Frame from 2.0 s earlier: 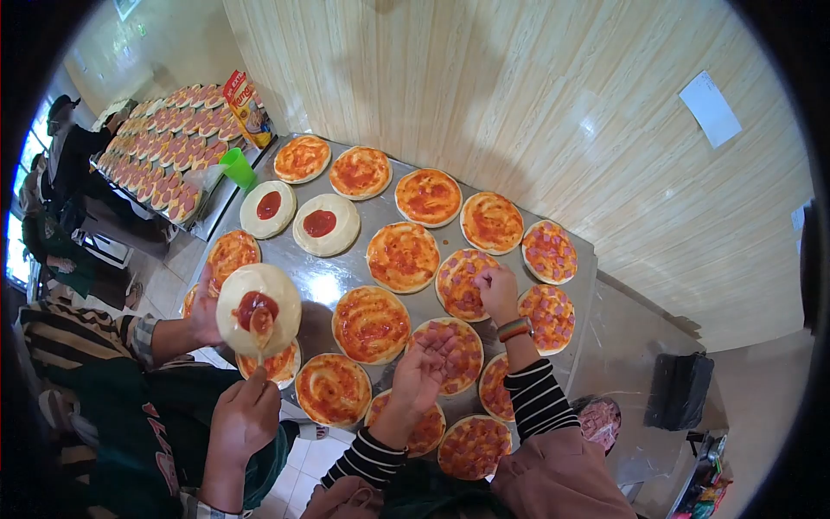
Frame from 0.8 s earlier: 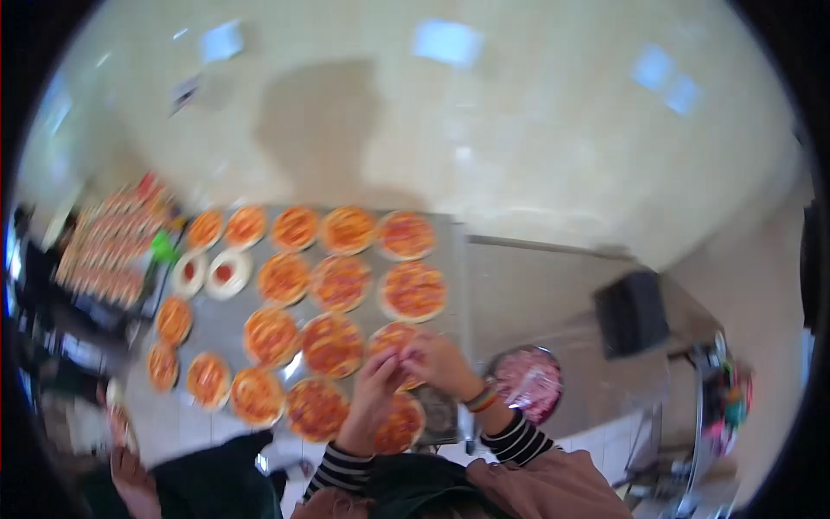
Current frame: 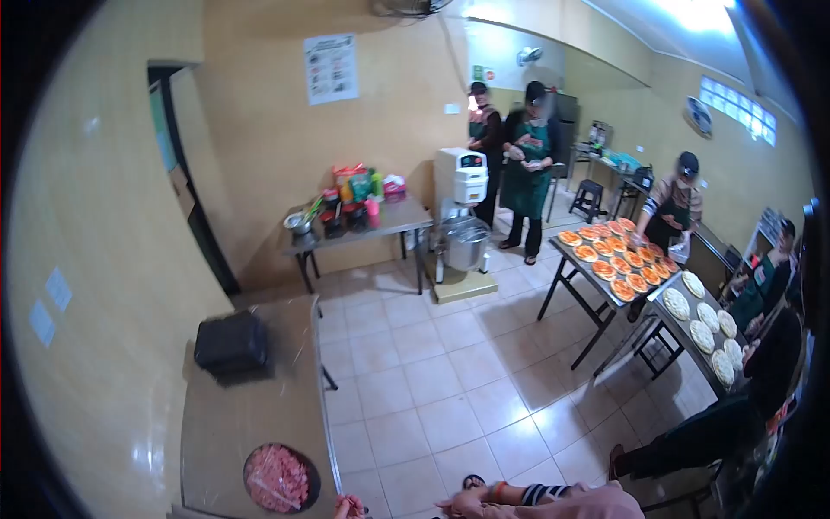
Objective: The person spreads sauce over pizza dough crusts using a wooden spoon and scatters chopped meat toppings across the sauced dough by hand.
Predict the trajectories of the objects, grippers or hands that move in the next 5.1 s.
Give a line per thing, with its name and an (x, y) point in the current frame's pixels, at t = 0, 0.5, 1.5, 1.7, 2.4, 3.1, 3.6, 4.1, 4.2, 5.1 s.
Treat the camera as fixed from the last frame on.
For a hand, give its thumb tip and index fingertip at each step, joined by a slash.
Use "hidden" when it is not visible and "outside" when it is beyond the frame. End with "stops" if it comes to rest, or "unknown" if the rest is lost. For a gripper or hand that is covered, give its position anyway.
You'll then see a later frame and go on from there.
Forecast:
handful of chopped pink meat: (350, 505) (456, 419) (406, 453) (432, 445) hidden hidden hidden outside outside hidden
left hand: (344, 502)/(344, 499) (451, 413)/(447, 410) (400, 445)/(397, 442) (430, 430)/(428, 426) (494, 409)/(497, 407) (510, 404)/(513, 402) (457, 426)/(457, 422) outside outside unknown
right hand: (433, 503)/(437, 513) (524, 459)/(527, 461) (479, 451)/(479, 449) (458, 426)/(450, 419) (502, 413)/(500, 407) (520, 403)/(519, 400) (467, 428)/(465, 425) (337, 501)/(331, 495) (315, 511)/(309, 506) outside

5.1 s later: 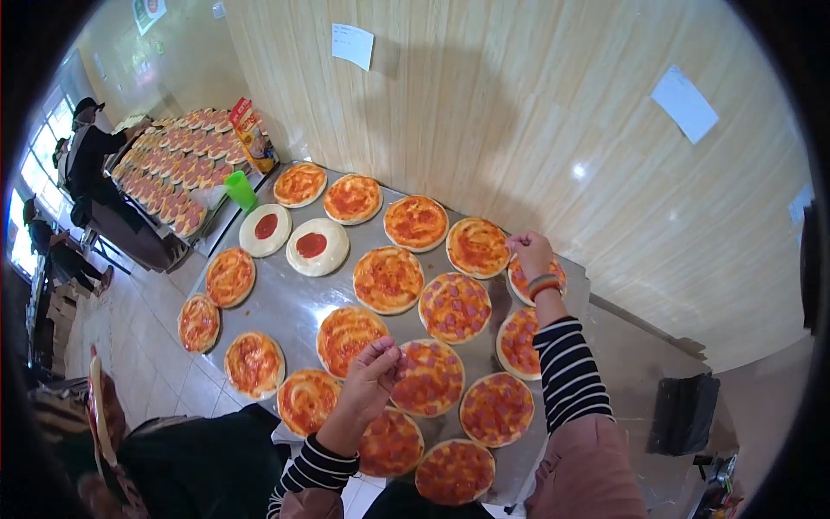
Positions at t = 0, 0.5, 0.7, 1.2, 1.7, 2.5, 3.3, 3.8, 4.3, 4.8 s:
handful of chopped pink meat: (390, 363) (417, 284) (433, 272) (449, 274) (447, 273) (451, 285) (454, 290) (443, 289) (453, 280) (440, 285)
left hand: (393, 352)/(393, 344) (422, 270)/(420, 268) (443, 263)/(441, 260) (447, 264)/(452, 260) (455, 265)/(453, 261) (449, 275)/(453, 264) (459, 287)/(467, 272) (444, 283)/(452, 269) (459, 272)/(465, 269) (439, 275)/(446, 271)
right hand: (511, 241)/(512, 241) (508, 231)/(506, 231) (477, 237)/(476, 236) (506, 249)/(510, 248) (491, 250)/(492, 246) (499, 258)/(501, 256) (469, 286)/(468, 279) (483, 254)/(486, 255) (471, 267)/(468, 267) (487, 261)/(490, 260)

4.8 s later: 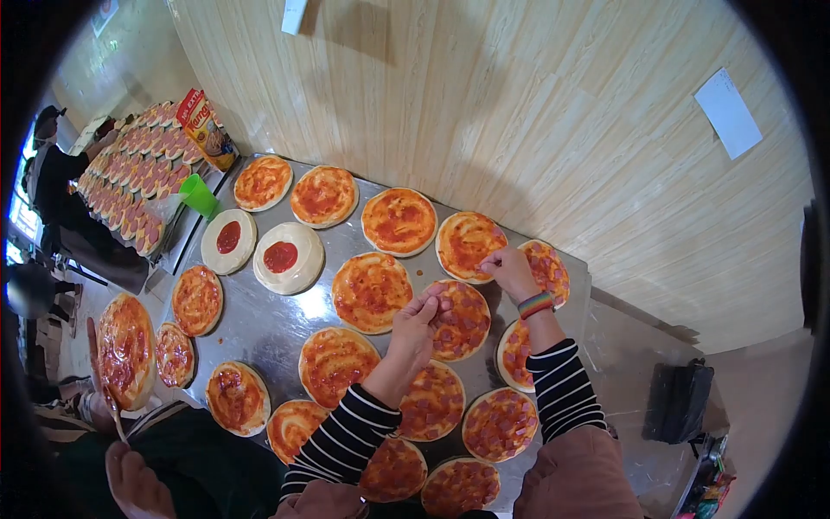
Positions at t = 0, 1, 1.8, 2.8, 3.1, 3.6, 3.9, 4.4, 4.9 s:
handful of chopped pink meat: (434, 306) (437, 311) (438, 314) (438, 305) (428, 306) (429, 295) (442, 298) (435, 296) (418, 290)
left hand: (434, 296)/(441, 288) (438, 302)/(439, 287) (441, 304)/(442, 288) (440, 296)/(440, 281) (429, 299)/(427, 282) (422, 287)/(425, 268) (445, 290)/(445, 272) (437, 284)/(439, 281) (422, 281)/(421, 277)
right hand: (485, 266)/(487, 264) (460, 259)/(464, 253) (462, 250)/(462, 250) (458, 244)/(457, 245) (453, 224)/(457, 226) (446, 295)/(451, 290) (454, 289)/(457, 284) (469, 224)/(469, 227) (465, 210)/(470, 208)

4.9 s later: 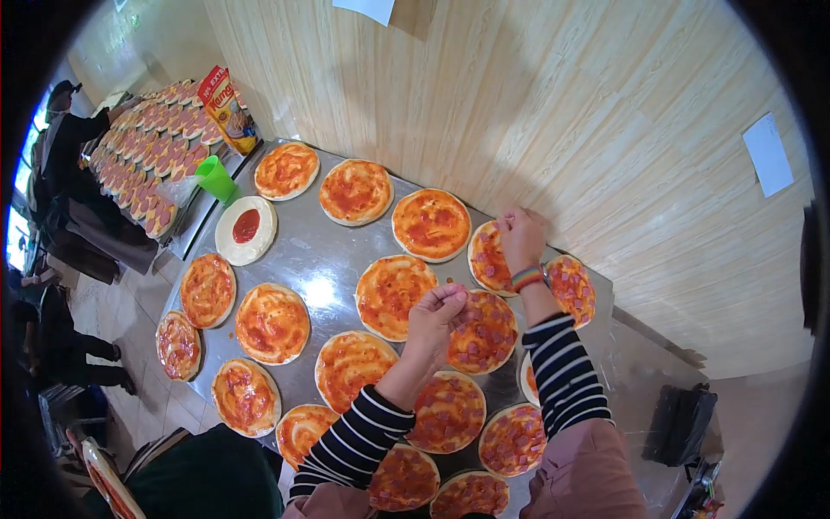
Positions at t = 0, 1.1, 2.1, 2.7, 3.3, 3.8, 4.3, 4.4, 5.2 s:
handful of chopped pink meat: (454, 302) (445, 319) hidden hidden hidden hidden hidden hidden hidden
handful of chopped pink meat: hidden hidden (597, 503) (590, 499) outside outside (581, 494) (576, 489) (503, 428)
left hand: (460, 293)/(458, 289) (449, 327)/(442, 305) outside outside (629, 500)/(635, 507) (614, 500)/(625, 501) (591, 475)/(597, 475) (586, 469)/(592, 468) (510, 410)/(518, 407)
right hand: (503, 219)/(508, 218) (524, 222)/(525, 226) (586, 510)/(611, 499) (582, 502)/(599, 493) outside/(630, 517) (622, 518)/(627, 511) (610, 489)/(613, 483) (604, 482)/(608, 475) (568, 342)/(567, 347)

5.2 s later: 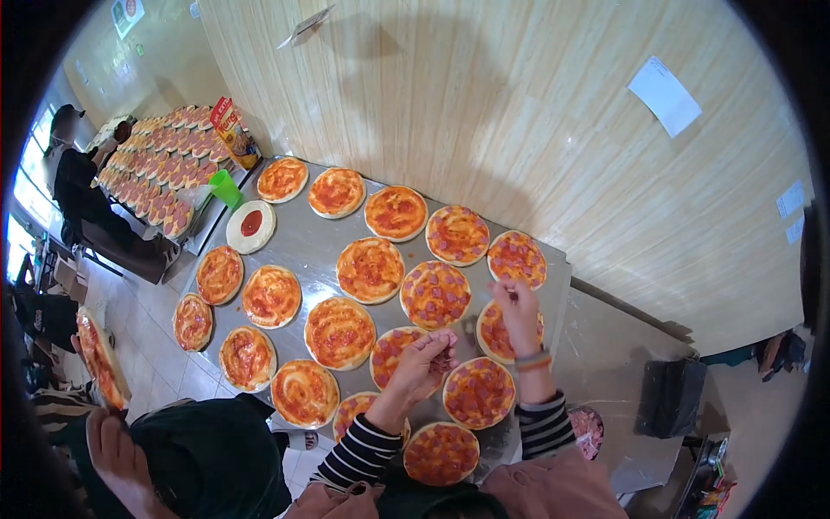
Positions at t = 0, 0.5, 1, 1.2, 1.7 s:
handful of chopped pink meat: (442, 353) (406, 310) (422, 282) (424, 283) (413, 289)
left hand: (446, 337)/(453, 336) (406, 294)/(412, 291) (423, 269)/(426, 266) (425, 266)/(426, 264) (409, 271)/(412, 268)
right hand: (498, 286)/(499, 292) (471, 238)/(476, 242) (437, 270)/(437, 269) (444, 261)/(445, 260) (477, 227)/(479, 227)

